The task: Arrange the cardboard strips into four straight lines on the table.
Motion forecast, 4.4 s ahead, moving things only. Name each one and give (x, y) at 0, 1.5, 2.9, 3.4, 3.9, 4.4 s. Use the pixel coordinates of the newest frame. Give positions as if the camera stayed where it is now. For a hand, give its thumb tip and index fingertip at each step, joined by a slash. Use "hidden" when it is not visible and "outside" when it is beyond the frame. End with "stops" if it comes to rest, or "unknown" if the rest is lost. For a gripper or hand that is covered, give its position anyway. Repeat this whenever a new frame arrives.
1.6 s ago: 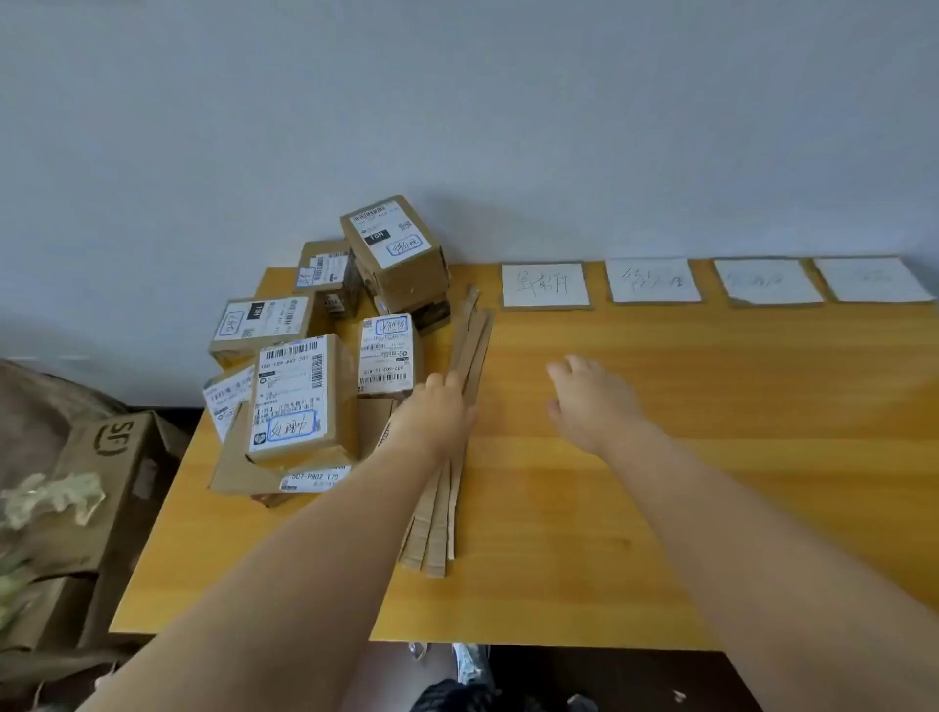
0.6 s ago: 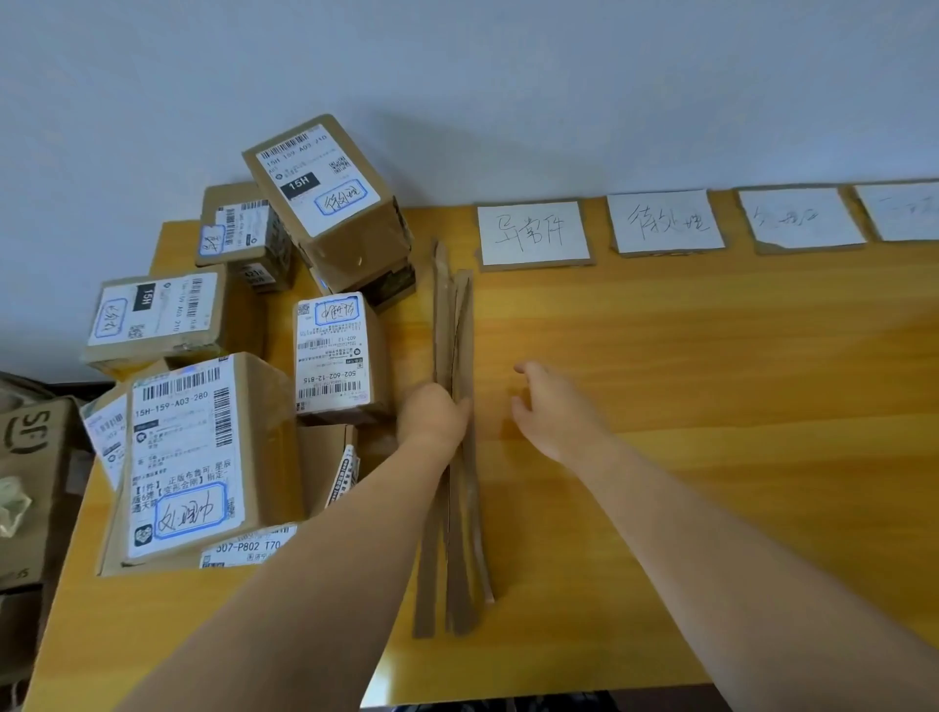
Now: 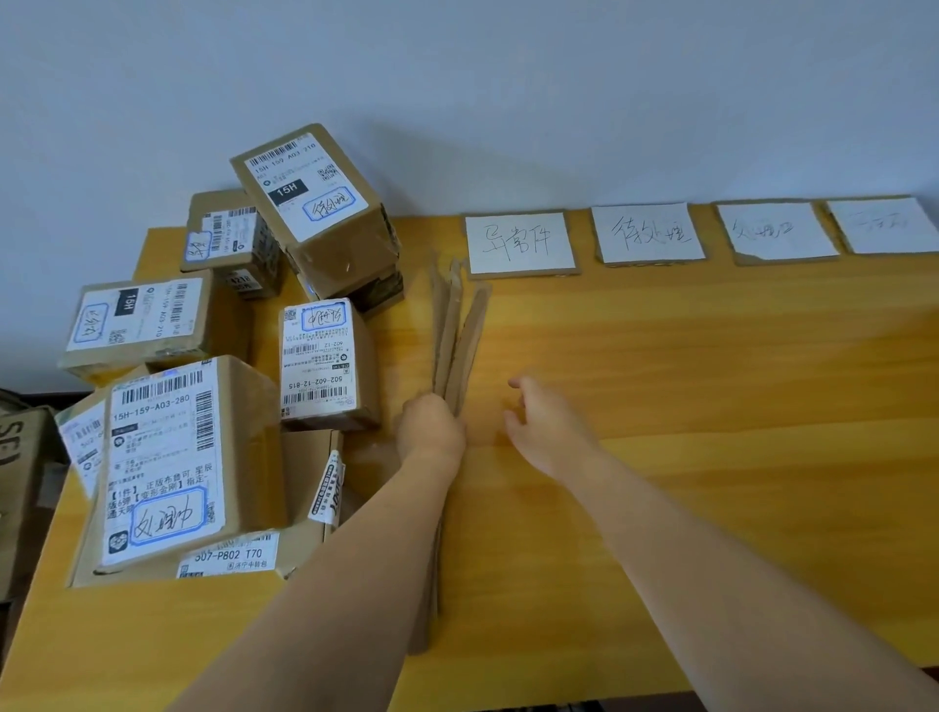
thin cardboard strip: hidden (553, 435) (516, 407) (466, 454) (464, 449) (459, 433)
cardboard strip with torn end: (436, 445) (518, 396) (353, 380) (373, 386) (385, 381) (390, 375)
left hand: (460, 417)/(439, 415) (508, 389)/(516, 394) (362, 318)/(353, 288) (382, 329)/(373, 304) (395, 325)/(385, 301) (397, 321)/(390, 299)
right hand: (505, 408)/(508, 373) (520, 344)/(501, 347) (496, 309)/(472, 324) (451, 377)/(463, 379) (457, 466)/(449, 387) (444, 426)/(441, 353)

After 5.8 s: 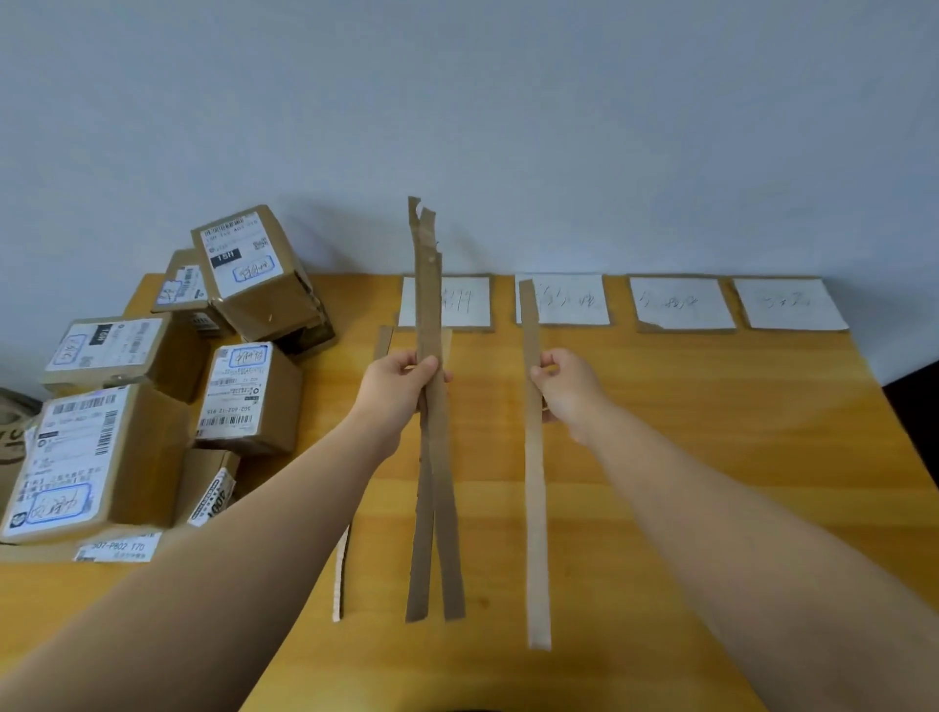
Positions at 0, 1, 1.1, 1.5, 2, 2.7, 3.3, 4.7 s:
straight cardboard strip: (536, 462) (508, 463) (508, 464) (503, 456) stops
cardboard strip with taped tip: hidden hidden hidden hidden (517, 407) (724, 453) (654, 470) (645, 464)
cardboard strip with torn end: (430, 411) (430, 411) (430, 412) (419, 395) (506, 388) (627, 410) (577, 413) (610, 430)
left hand: (431, 357)/(443, 364) (436, 377)/(444, 378) (436, 378)/(444, 377) (426, 365)/(432, 370) (520, 321)/(514, 328) (640, 378)/(657, 382) (586, 391)/(592, 397) (629, 390)/(623, 388)
right hand: (537, 367)/(529, 369) (506, 381)/(511, 393) (507, 383)/(513, 396) (499, 371)/(507, 381) (521, 339)/(520, 340) (702, 385)/(705, 383) (643, 417)/(648, 416) (653, 380)/(645, 390)

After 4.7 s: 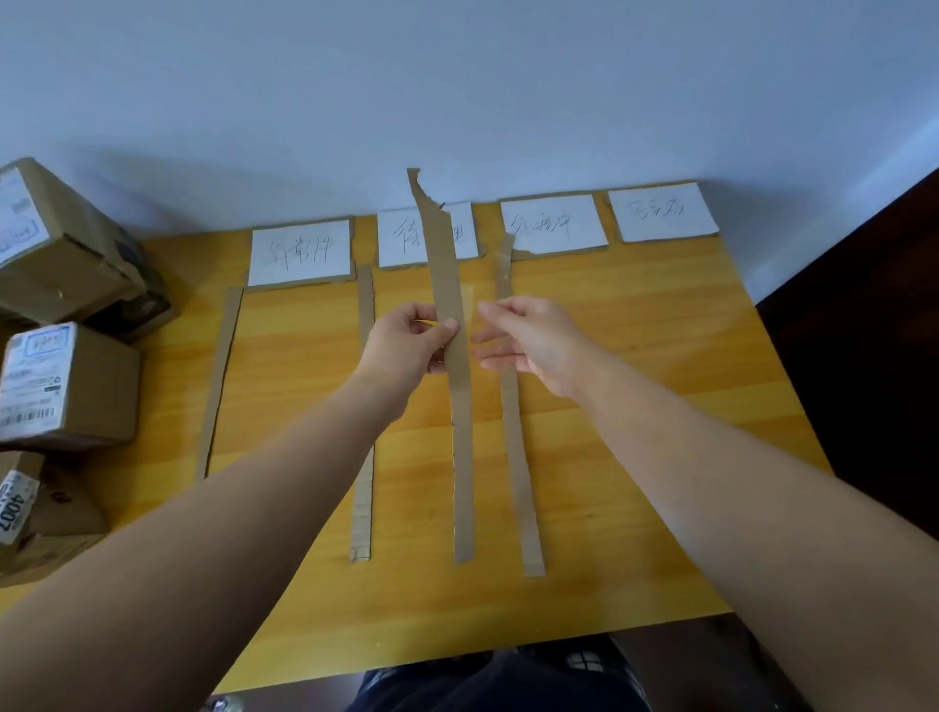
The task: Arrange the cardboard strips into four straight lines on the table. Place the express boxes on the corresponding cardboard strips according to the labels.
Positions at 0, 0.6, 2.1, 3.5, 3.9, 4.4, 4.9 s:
cardboard strip with torn end: (456, 367) (660, 342) (676, 395) (667, 373) stops
left hand: (454, 322)/(448, 320) (658, 314)/(655, 320) (588, 346)/(586, 356) (116, 381)/(134, 371) outside outside outside
right hand: (477, 308)/(477, 319) (664, 312)/(661, 309) (675, 354)/(679, 360) (259, 383)/(256, 391) (59, 332)/(83, 322) outside/(57, 225) outside/(59, 243)

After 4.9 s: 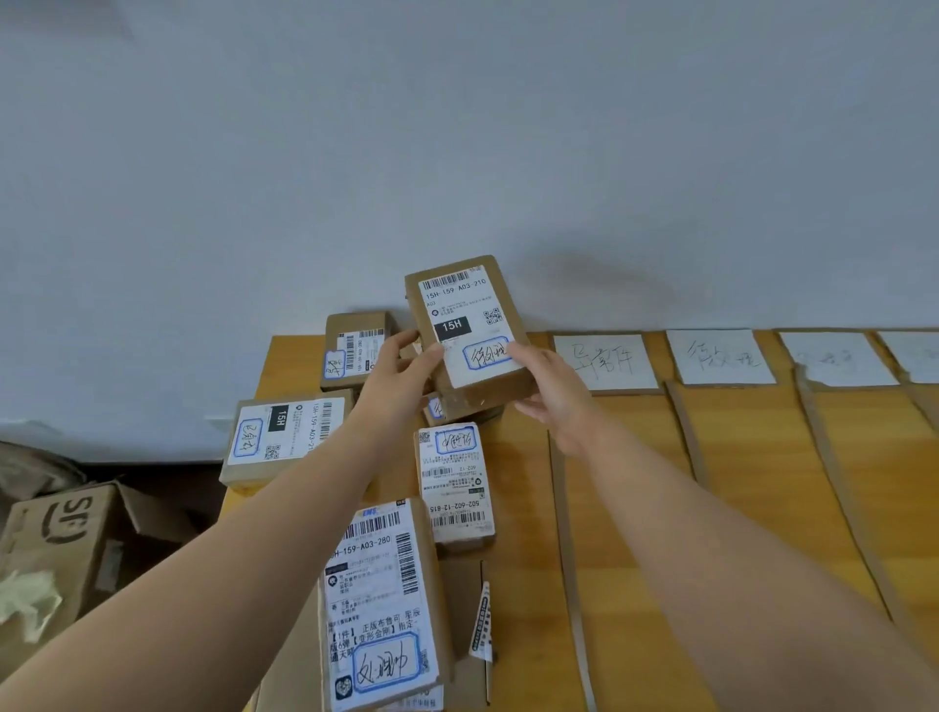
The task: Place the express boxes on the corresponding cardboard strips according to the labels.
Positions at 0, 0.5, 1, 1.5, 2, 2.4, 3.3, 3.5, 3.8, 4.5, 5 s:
brown box with 15H label: (469, 335) (616, 370) (702, 407) (668, 414) (779, 439) (831, 470) (794, 445) stops
yellow-taped box with large label: (384, 605) (384, 605) (384, 605) (384, 605) (384, 605) (384, 605) (384, 605) (384, 605) (384, 605) (384, 605) (391, 577)
left hand: (443, 346)/(422, 331) (579, 400)/(547, 348) (677, 449)/(618, 381) (647, 413)/(605, 395) (738, 416)/(695, 405) (851, 470)/(789, 443) (776, 448)/(747, 413) (791, 446)/(759, 416) (800, 442)/(768, 411) (524, 469)/(518, 433) (387, 533)/(330, 474)
right hand: (504, 347)/(508, 356) (721, 411)/(672, 368) (815, 452)/(768, 406) (736, 432)/(708, 422) (851, 446)/(830, 437) (893, 462)/(867, 461) (851, 432)/(844, 422) (888, 435)/(874, 419) (913, 425)/(885, 408) (622, 489)/(605, 476) (436, 545)/(441, 541)

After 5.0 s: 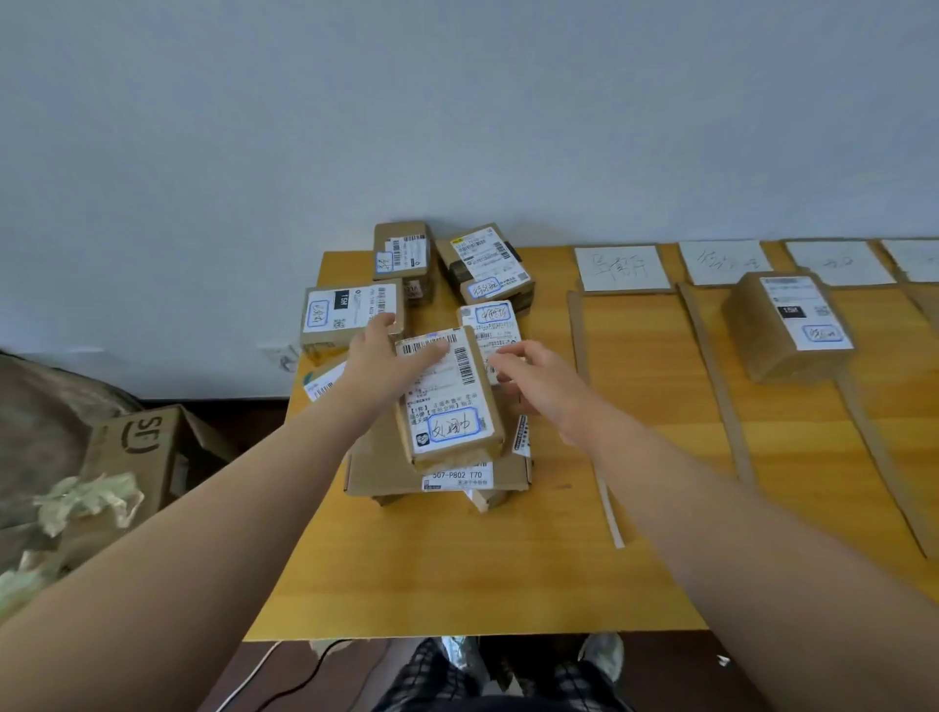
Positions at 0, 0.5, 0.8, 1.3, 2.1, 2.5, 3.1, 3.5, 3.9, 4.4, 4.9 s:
yellow-taped box with large label: (448, 396) (471, 344) (524, 299) (553, 286) (691, 297) (886, 342) (925, 332) (913, 346) (870, 329) (850, 327) (878, 317)
left hand: (449, 339)/(397, 314) (457, 304)/(441, 286) (490, 271)/(473, 251) (519, 254)/(503, 225) (691, 257)/(653, 251) outside/(865, 302) (935, 286)/(886, 279) outside/(908, 305) (921, 317)/(893, 316) (919, 314)/(889, 310) (933, 281)/(897, 279)
right hand: (487, 355)/(490, 358) (505, 329)/(511, 321) (566, 278)/(562, 276) (604, 275)/(604, 268) (768, 293)/(750, 293) outside outside outside outside outside/(930, 298) outside

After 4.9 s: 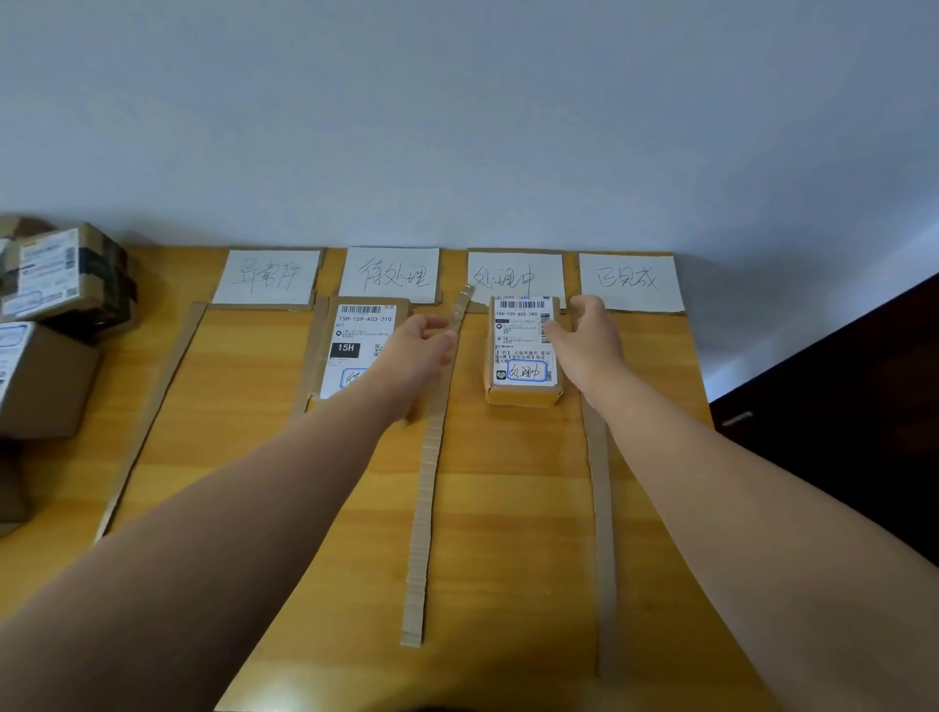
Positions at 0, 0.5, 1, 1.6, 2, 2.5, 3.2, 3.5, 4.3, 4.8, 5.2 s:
small box with white label: (41, 380) (41, 380) (41, 380) (41, 380) (50, 376) (69, 365) outside outside outside (107, 340) (370, 435)
left hand: (451, 329)/(447, 320) (307, 338)/(310, 321) outside/(3, 352) outside outside outside outside outside outside outside/(19, 345) (266, 455)/(302, 450)
right hand: (551, 319)/(573, 298) (428, 322)/(429, 305) (138, 361)/(154, 336) outside/(36, 350) outside/(49, 354) outside/(52, 341) outside outside outside outside/(49, 343) (342, 452)/(364, 443)

